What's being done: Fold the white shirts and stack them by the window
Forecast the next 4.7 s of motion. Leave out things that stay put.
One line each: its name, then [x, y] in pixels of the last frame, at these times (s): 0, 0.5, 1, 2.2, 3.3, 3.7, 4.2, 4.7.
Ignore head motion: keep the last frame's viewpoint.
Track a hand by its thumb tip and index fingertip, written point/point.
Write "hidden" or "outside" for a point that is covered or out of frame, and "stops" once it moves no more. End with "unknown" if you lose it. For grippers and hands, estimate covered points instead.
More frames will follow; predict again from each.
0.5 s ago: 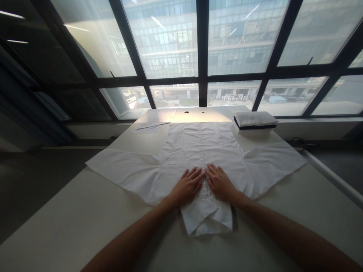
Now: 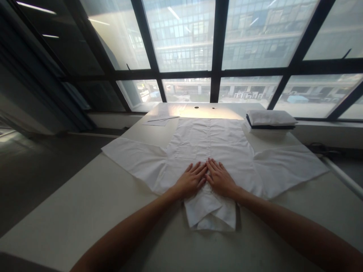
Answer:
left hand: [206, 180]/[210, 167] [204, 181]/[208, 169] [183, 164]/[184, 156] [197, 175]/[200, 164] [210, 153]/[212, 147] stops
right hand: [206, 176]/[206, 162] [230, 170]/[230, 159] [233, 168]/[233, 158] unknown

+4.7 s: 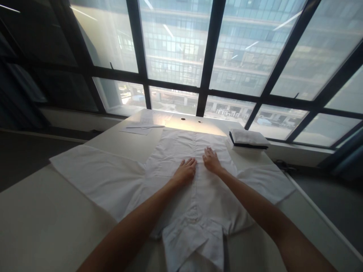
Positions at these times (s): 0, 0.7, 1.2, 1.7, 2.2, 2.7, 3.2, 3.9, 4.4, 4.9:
left hand: [194, 169]/[199, 161] [195, 170]/[197, 161] [186, 164]/[185, 156] [185, 173]/[183, 163] [188, 158]/[187, 152] unknown
right hand: [205, 156]/[205, 149] [216, 151]/[218, 147] [215, 151]/[216, 147] [214, 157]/[215, 151] [214, 157]/[216, 151] [215, 156]/[216, 151] [182, 157]/[183, 150] [214, 150]/[216, 147] stops

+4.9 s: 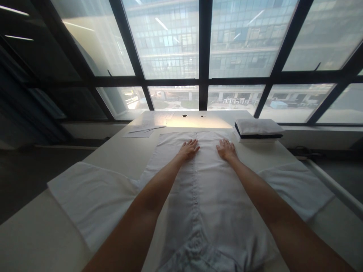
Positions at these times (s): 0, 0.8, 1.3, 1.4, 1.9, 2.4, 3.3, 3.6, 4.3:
left hand: [200, 147]/[199, 141] [191, 144]/[190, 138] [195, 151]/[193, 144] unknown
right hand: [218, 146]/[221, 141] [218, 146]/[221, 141] [219, 148]/[222, 143] [218, 148]/[221, 142] [194, 148]/[193, 142] [215, 138]/[216, 133] [200, 145]/[200, 140] [200, 145]/[201, 140] [204, 181]/[202, 169]

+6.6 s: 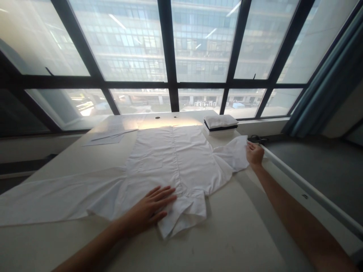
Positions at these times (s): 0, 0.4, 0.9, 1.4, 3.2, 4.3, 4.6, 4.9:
left hand: [166, 214]/[177, 197] [167, 214]/[177, 197] [166, 214]/[177, 197] [169, 185]/[175, 176] [141, 141]/[140, 137] [143, 144]/[139, 137] [163, 145]/[162, 137] [177, 154]/[177, 148]
right hand: [246, 144]/[246, 142] [215, 155]/[210, 152] [220, 154]/[220, 152] [208, 158]/[209, 148] [221, 177]/[213, 168] [209, 145]/[208, 145] [196, 152]/[195, 147] [195, 156]/[196, 149]

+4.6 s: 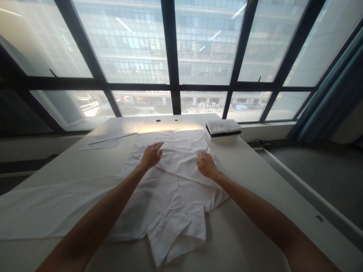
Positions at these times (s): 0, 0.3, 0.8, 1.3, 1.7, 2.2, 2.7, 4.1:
left hand: [162, 152]/[162, 142] [177, 162]/[178, 154] [155, 152]/[154, 147] [153, 151]/[152, 145] [154, 151]/[153, 145] [153, 150]/[152, 145] [153, 150]/[152, 145] [141, 146]/[138, 148]
right hand: [197, 160]/[196, 154] [196, 165]/[198, 157] [206, 163]/[208, 155] [202, 179]/[199, 168] [232, 181]/[225, 174] [218, 193]/[211, 181] [218, 193]/[211, 180] [226, 194]/[221, 174]

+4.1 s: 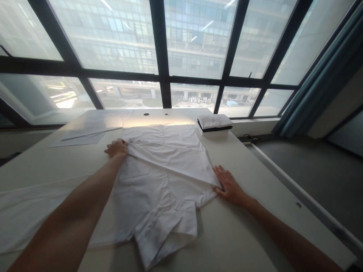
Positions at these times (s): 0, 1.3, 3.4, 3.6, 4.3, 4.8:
white long-sleeved shirt: [166, 171] [167, 172] [176, 171] [173, 173] [173, 175] [172, 176]
left hand: [126, 142]/[123, 144] [183, 161]/[185, 153] [4, 218]/[2, 201] [5, 205]/outside [146, 189]/[146, 173] [134, 181]/[130, 168]
right hand: [216, 188]/[212, 169] [199, 157]/[201, 149] [202, 159]/[201, 150] [200, 159]/[197, 149] [156, 171]/[152, 170] [145, 177]/[140, 172]

